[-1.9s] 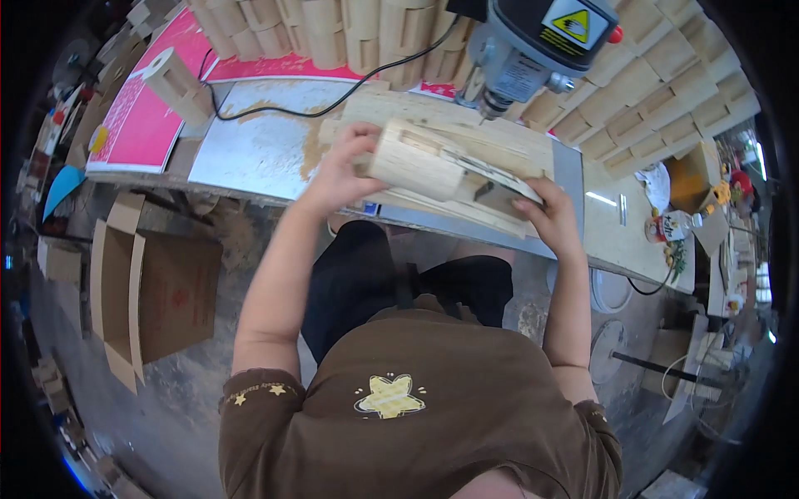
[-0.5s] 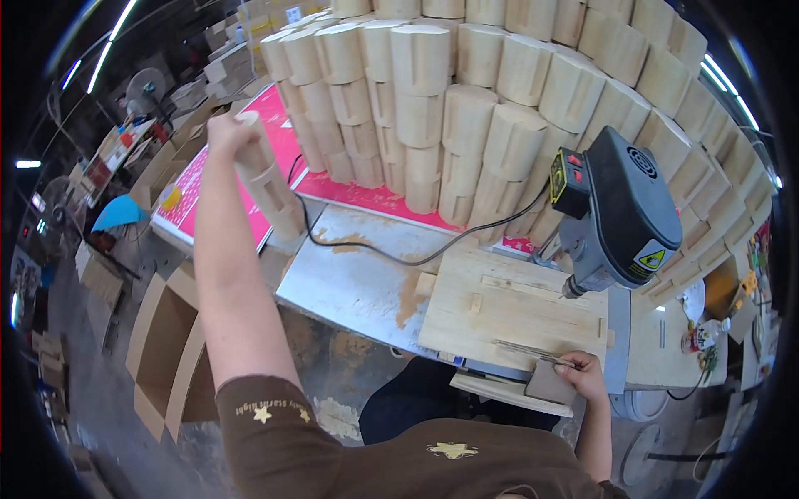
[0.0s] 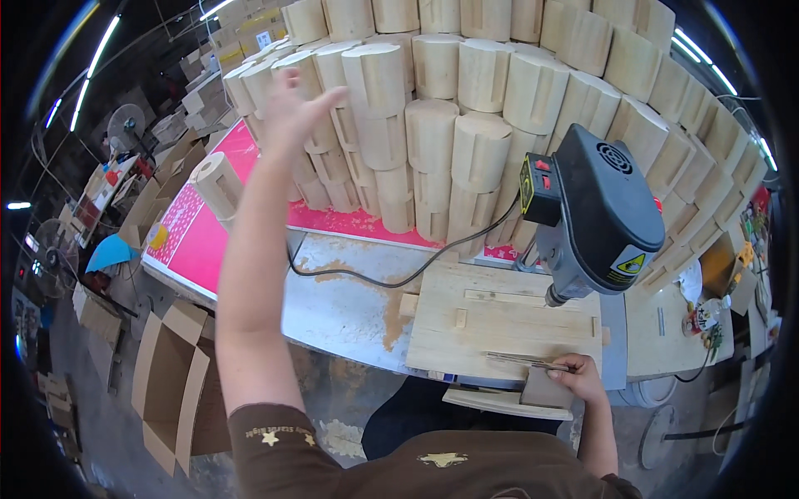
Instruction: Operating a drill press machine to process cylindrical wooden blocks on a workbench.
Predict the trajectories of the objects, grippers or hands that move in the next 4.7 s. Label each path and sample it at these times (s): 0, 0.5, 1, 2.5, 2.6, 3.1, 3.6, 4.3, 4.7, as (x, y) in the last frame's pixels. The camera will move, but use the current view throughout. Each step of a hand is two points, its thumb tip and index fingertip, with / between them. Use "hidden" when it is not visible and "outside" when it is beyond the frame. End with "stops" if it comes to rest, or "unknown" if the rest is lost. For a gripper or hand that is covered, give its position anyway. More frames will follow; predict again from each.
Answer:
cylindrical wooden block: (375, 80) (365, 71) (436, 328) (526, 345) (529, 329) (511, 308) (510, 308) (508, 308) (532, 310)
wooden drilling jig: (527, 387) (524, 389) (534, 398) (560, 348) (563, 331) (550, 320) (550, 319) (549, 320) (568, 321)
drill press feed lever with red knob: (657, 206) (657, 206) (657, 206) (657, 206) (657, 206) (657, 206) (640, 253) (607, 298) (636, 223)
left hand: (339, 94)/(292, 76) (395, 92)/(326, 81) (432, 363)/(409, 296) (500, 376)/(492, 344) (505, 368)/(497, 333) (485, 340)/(483, 308) (484, 339)/(483, 310) (483, 335)/(482, 317) (505, 339)/(504, 308)
right hand: (549, 375)/(552, 371) (544, 379)/(546, 370) (581, 389)/(584, 371) (575, 345)/(580, 327) (578, 330)/(584, 311) (588, 303)/(599, 282) (655, 225)/(651, 221) (595, 318)/(595, 315) (640, 174)/(638, 181)

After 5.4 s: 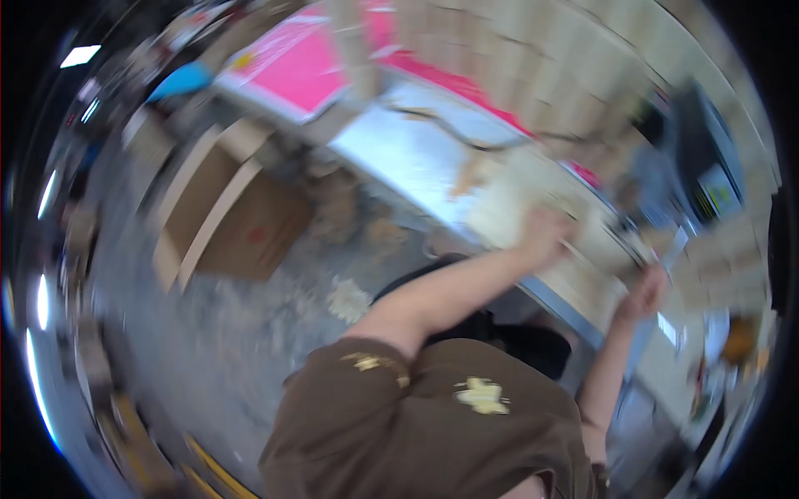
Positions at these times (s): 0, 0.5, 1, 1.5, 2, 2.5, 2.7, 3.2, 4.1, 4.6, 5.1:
cylindrical wooden block: (602, 243) (608, 235) (598, 219) (538, 240) (499, 266) (507, 240) (511, 239) (566, 262) (567, 233) stops
wooden drilling jig: (628, 256) (615, 268) (597, 271) (575, 275) (566, 289) (565, 280) (567, 280) (592, 290) (600, 264) stops
drill press feed lever with red knob: (672, 249) hidden hidden hidden hidden (727, 190) (727, 190) (726, 203) (723, 226) (681, 258) (666, 271)
left hand: (563, 256)/(564, 238) (578, 250)/(583, 226) (576, 250)/(577, 224) (511, 263)/(505, 234) (469, 244)/(462, 237) (496, 214)/(485, 228) (499, 212)/(485, 229) (535, 273)/(535, 243) (530, 246)/(544, 220) stops
right hand: (649, 268)/(647, 260) (662, 166)/(671, 154) (631, 256)/(642, 236) (614, 271)/(619, 251) (602, 280)/(605, 264) (601, 291)/(608, 271) (599, 295)/(607, 274) (604, 298)/(613, 280) (725, 203)/(725, 195) (685, 271)/(682, 270) (656, 281)/(661, 274)

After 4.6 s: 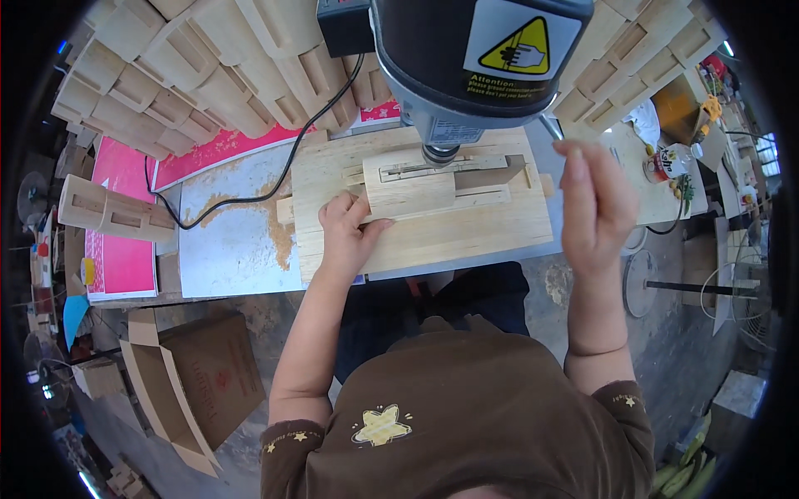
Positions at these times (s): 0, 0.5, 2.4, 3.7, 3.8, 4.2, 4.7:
cylindrical wooden block: (409, 183) (413, 183) (416, 202) (442, 194) (436, 177) (413, 178) (416, 178)
wooden drilling jig: (468, 181) (471, 182) (474, 204) (491, 195) (486, 178) (469, 179) (473, 181)
drill press feed lever with red knob: (553, 130) (544, 153) hidden hidden hidden hidden (596, 67)
left hand: (387, 225)/(380, 192) (389, 225)/(381, 193) (398, 236)/(384, 211) (427, 248)/(399, 200) (421, 234)/(393, 187) (394, 223)/(377, 189) (394, 222)/(381, 187)
right hand: (568, 152)/(563, 152) (537, 180)/(538, 168) (508, 198)/(507, 173) (512, 193)/(512, 169) (505, 177)/(504, 154) (506, 149)/(510, 122) (601, 43)/(594, 34)

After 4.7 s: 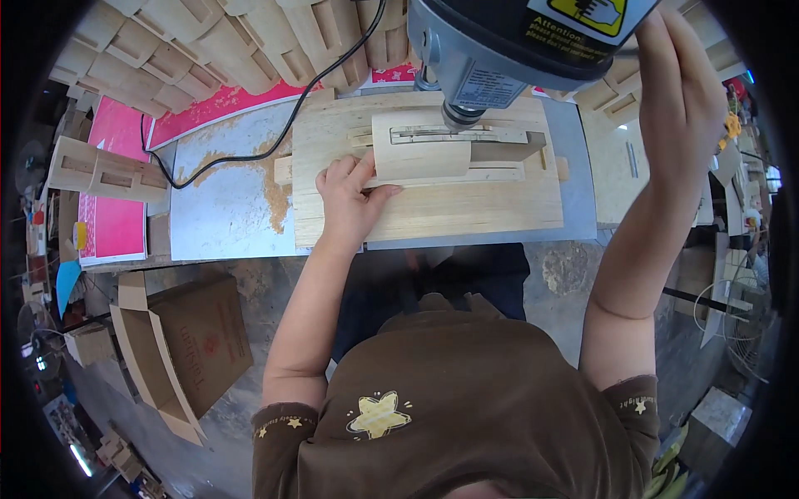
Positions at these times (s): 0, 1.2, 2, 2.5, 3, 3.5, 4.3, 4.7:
cylindrical wooden block: (421, 146) (456, 144) (448, 145) (452, 141) (295, 211) (260, 208) (37, 155) (41, 155)
wooden drilling jig: (482, 153) (511, 152) (504, 153) (506, 150) (454, 221) (434, 211) (441, 218) (443, 219)
drill press feed lever with red knob: (628, 52) (634, 33) (596, 95) hidden hidden hidden hidden hidden
left hand: (395, 191)/(384, 152) (426, 185)/(413, 147) (420, 189)/(408, 151) (425, 178)/(413, 150) (265, 222)/(270, 220) (253, 234)/(228, 223) unknown
right hand: (640, 28)/(632, 18) (642, 1)/(623, 7) (612, 93)/(611, 75) (535, 110)/(533, 91) (516, 212)/(516, 190) (499, 208)/(501, 182) (499, 219)/(504, 194) (497, 222)/(504, 196)

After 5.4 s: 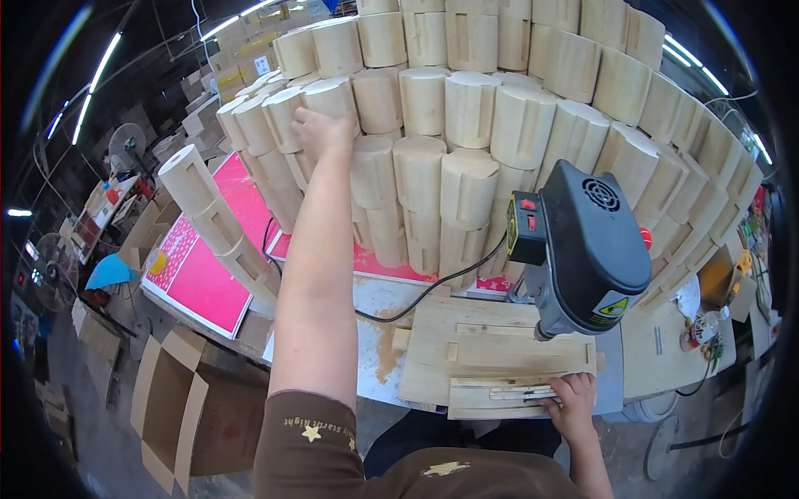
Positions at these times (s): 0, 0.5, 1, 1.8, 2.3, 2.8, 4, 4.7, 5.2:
cylindrical wooden block: (331, 107) (319, 164) (455, 376) (481, 380) (504, 379) (519, 345) (499, 342) (503, 343) (520, 343)
wooden drilling jig: (506, 397) (505, 401) (524, 375) (533, 386) (544, 385) (555, 351) (544, 351) (545, 352) (560, 351)
drill press feed lever with red knob: (644, 240) (644, 240) hidden hidden hidden hidden (615, 324) (628, 307) (608, 325)
left hand: (351, 116)/(306, 113) (314, 170)/(282, 146) (458, 373)/(454, 351) (479, 336)/(484, 335) (458, 324)/(470, 319) (503, 384)/(488, 349) (479, 372)/(478, 347) (485, 375)/(482, 349) (497, 373)/(495, 346)
right hand: (542, 403)/(551, 384) (545, 403)/(553, 384) (558, 368)/(565, 348) (558, 382)/(564, 362) (552, 385)/(559, 365) (562, 350)/(568, 331) (628, 324)/(627, 324) (648, 283)/(641, 285) (625, 322)/(620, 325)

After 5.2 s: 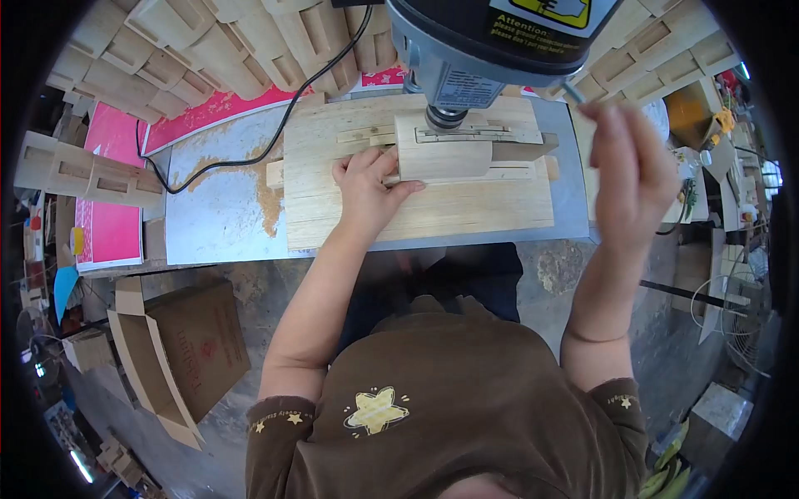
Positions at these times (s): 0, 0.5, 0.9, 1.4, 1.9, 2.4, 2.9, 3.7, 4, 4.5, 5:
cylindrical wooden block: (443, 146) (434, 164) (439, 146) (441, 155) (332, 207) (423, 201) (443, 168) (421, 144) (414, 146) (418, 145) (455, 144)
wooden drilling jig: (501, 153) (478, 165) (497, 150) (494, 164) (443, 193) (482, 201) (499, 173) (483, 153) (477, 152) (481, 151) (511, 152)
drill press feed lever with red knob: (576, 94) (561, 116) outside outside outside hidden hidden hidden (594, 88) (549, 111) hidden
left hand: (419, 188)/(408, 153) (418, 192)/(408, 167) (426, 175)/(414, 152) (419, 185)/(407, 160) (303, 206)/(303, 219) (386, 192)/(381, 212) (418, 222)/(400, 179) (390, 190)/(379, 156) (388, 191)/(374, 159) (388, 190)/(376, 159) (423, 186)/(410, 151)
right hand: (604, 103)/(593, 108) (515, 167)/(525, 159) outside (500, 163)/(505, 140) (494, 189)/(496, 167) (491, 199)/(496, 177) (509, 176)/(514, 144) outside (628, 67)/(616, 64) (523, 148)/(525, 139) outside

